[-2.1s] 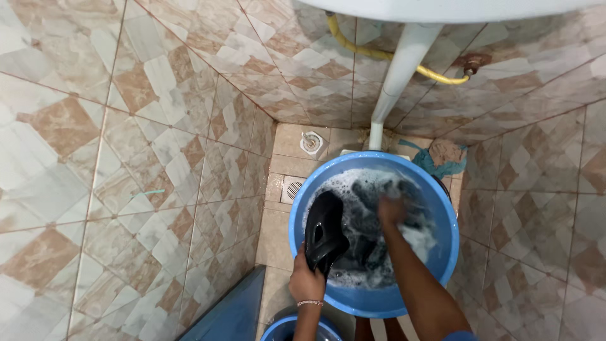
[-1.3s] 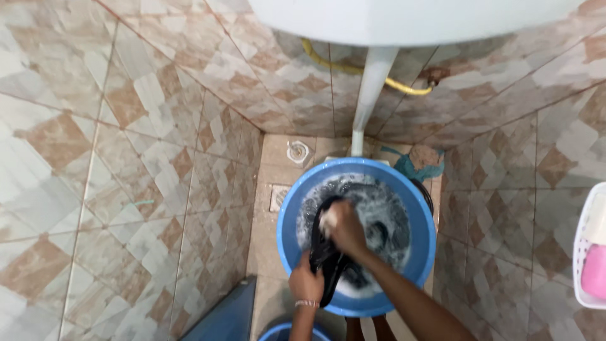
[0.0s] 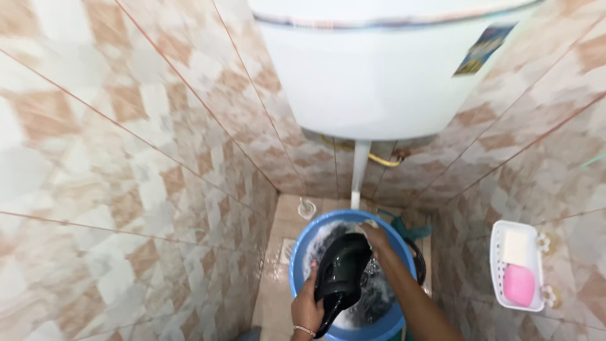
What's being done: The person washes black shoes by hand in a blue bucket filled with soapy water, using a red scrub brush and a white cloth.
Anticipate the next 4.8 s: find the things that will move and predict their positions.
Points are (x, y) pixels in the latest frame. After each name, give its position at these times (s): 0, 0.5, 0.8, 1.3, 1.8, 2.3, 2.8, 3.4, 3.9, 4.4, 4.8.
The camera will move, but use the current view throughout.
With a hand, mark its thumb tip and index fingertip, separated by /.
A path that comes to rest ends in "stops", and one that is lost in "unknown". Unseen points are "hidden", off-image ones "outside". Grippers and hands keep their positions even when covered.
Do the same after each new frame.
glossy black rubber shoe: (341, 273) (349, 208) (342, 206) (311, 238) (285, 314) outside outside stops
white cloth: (368, 225) (353, 253) (349, 248) (359, 256) (359, 279) (359, 302) stops
left hand: (320, 300)/(313, 264) (344, 250)/(330, 236) (347, 257)/(326, 246) (322, 308)/(299, 302) outside outside outside outside outside outside outside
right hand: (360, 219)/(359, 220) (361, 241)/(346, 242) (353, 239)/(339, 237) (365, 256)/(359, 257) outside/(325, 334) outside outside outside outside outside outside

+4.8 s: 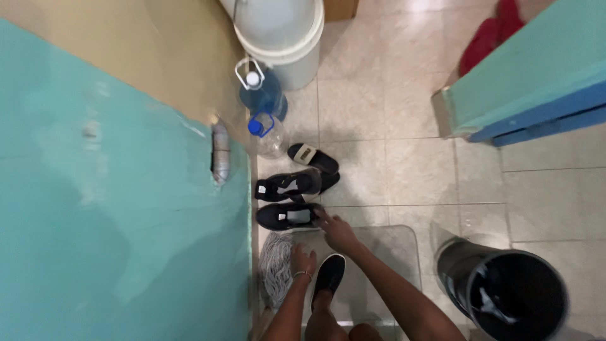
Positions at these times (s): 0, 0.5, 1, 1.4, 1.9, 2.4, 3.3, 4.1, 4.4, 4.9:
black strapped sandal with yellow tag: (289, 185) (294, 191) (368, 223) outside outside outside outside outside outside outside
black strapped sandal: (290, 216) (290, 221) (320, 240) outside outside outside outside outside outside outside
left hand: (313, 247)/(299, 239) (317, 221)/(310, 222) (342, 260)/(328, 249) outside unknown
right hand: (327, 233)/(316, 221) (308, 200)/(305, 197) (387, 268)/(394, 258) outside outside unknown

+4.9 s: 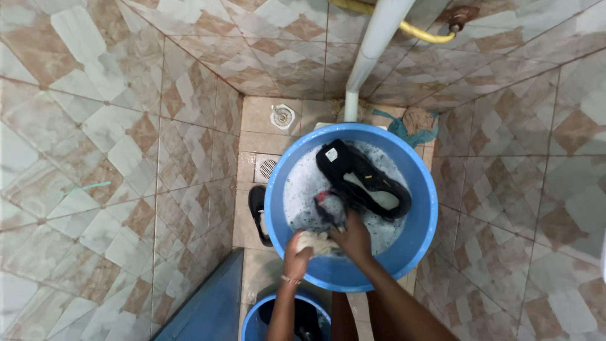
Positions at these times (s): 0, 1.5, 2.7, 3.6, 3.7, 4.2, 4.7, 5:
white cloth: (316, 243) (341, 254) (384, 179) (309, 221) (321, 221) (348, 184) (344, 225) (352, 228)
black strapped sandal with yellow tag: (364, 180) (364, 180) (344, 192) (318, 193) (316, 191) (335, 219) (339, 199) (339, 199)
red scrub brush: (329, 207) (452, 263) hidden hidden hidden hidden hidden hidden
left hand: (309, 248)/(307, 233) (331, 245)/(342, 241) (366, 206)/(343, 193) (302, 204)/(309, 201) (309, 207)/(314, 203) (310, 184)/(295, 187) (310, 192)/(307, 194) (348, 228)/(357, 224)
right hand: (333, 230)/(347, 210) (466, 262)/(473, 255) (390, 192)/(398, 169) (317, 200)/(311, 202) (329, 194)/(324, 194) (354, 167)/(347, 168) (364, 198)/(348, 213) (355, 243)/(351, 233)

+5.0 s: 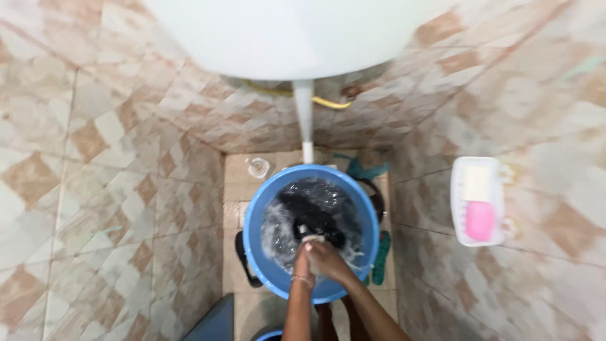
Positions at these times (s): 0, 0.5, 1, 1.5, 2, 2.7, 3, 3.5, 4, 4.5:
white cloth: (313, 242) (313, 271) (313, 265) (306, 258) (302, 248) (333, 237) (340, 219) (349, 228) (349, 223) (347, 249)
white soap bar: (477, 183) (468, 176) (457, 168) (318, 261) (314, 249) (328, 212) (344, 199) (351, 201) (351, 202) (420, 170)
left hand: (306, 241)/(314, 237) (297, 253)/(309, 248) (295, 269)/(295, 266) (290, 262)/(297, 261) (297, 243)/(302, 246) (319, 206)/(330, 214) (342, 219)/(340, 216) (351, 236)/(350, 223) (357, 234)/(350, 221) (337, 230)/(352, 225)
right hand: (308, 248)/(306, 242) (443, 187)/(488, 167) (453, 174)/(472, 162) (306, 261)/(312, 246) (307, 242)/(311, 245) (337, 214)/(326, 214) (348, 217)/(341, 216) (356, 214)/(345, 212) (356, 218)/(348, 215) (435, 183)/(453, 171)

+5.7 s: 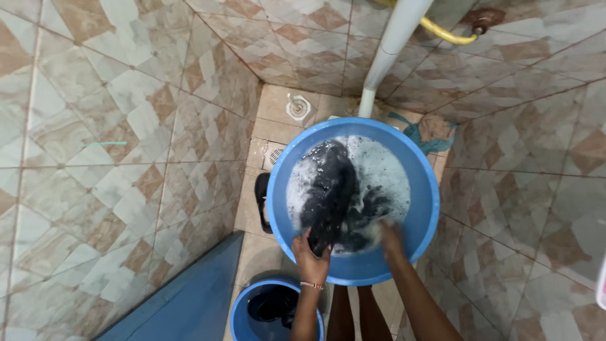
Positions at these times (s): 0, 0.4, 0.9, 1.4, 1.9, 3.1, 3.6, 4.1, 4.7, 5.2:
white cloth: (381, 230) (335, 223) (330, 213) (373, 163) (322, 228) (332, 197) (359, 195) (434, 201) (560, 145) (544, 172)
black strapped sandal with yellow tag: (328, 197) (314, 212) (324, 197) (333, 214) (331, 218) (340, 223) (362, 220) (393, 238) (451, 200) (454, 206)
left hand: (329, 248)/(310, 228) (320, 249)/(314, 229) (325, 245)/(323, 234) (310, 232)/(315, 232) (303, 230)/(320, 228) (317, 176)/(332, 175) (347, 173)/(362, 166) (411, 183)/(430, 172) (460, 264)/(478, 227) (461, 269)/(479, 214)
right hand: (380, 218)/(387, 219) (330, 217)/(328, 207) (325, 217)/(330, 217) (371, 159)/(376, 154) (315, 207)/(315, 199) (329, 206)/(334, 197) (346, 203)/(361, 190) (441, 191)/(477, 174) (563, 122)/(533, 119) (584, 117)/(544, 133)

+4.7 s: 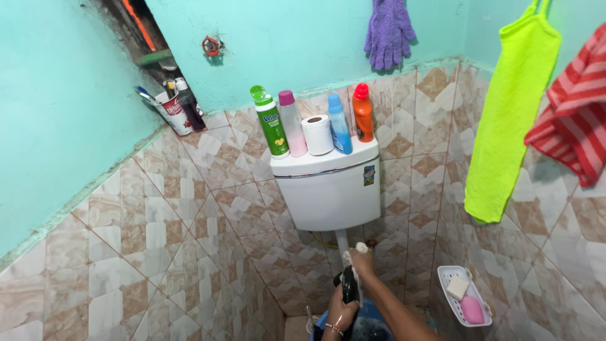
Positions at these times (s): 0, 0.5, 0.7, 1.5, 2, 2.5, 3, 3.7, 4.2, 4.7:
white cloth: (355, 254) (358, 262) (338, 271) (344, 267) (343, 280) (378, 267) (351, 262) (359, 279) (368, 276) (376, 273)
black strapped sandal with yellow tag: (348, 286) (350, 288) (342, 322) (325, 326) (321, 320) (354, 275) (352, 284) (342, 273) (363, 263) (344, 264)
left hand: (355, 302)/(351, 284) (354, 301)/(347, 277) (351, 290)/(340, 274) (359, 299)/(349, 287) (361, 294)/(355, 284) (366, 284)/(354, 269) (358, 286)/(350, 271) (356, 294)/(359, 283) (358, 305)/(349, 281) (349, 303)/(338, 285)
right hand: (347, 247)/(346, 250) (350, 245)/(349, 252) (330, 271)/(332, 269) (339, 267)/(344, 269) (337, 281)/(342, 276) (369, 256)/(362, 258) (358, 248)/(357, 253) (359, 260)/(362, 265) (382, 255)/(361, 256) (387, 256)/(382, 256)

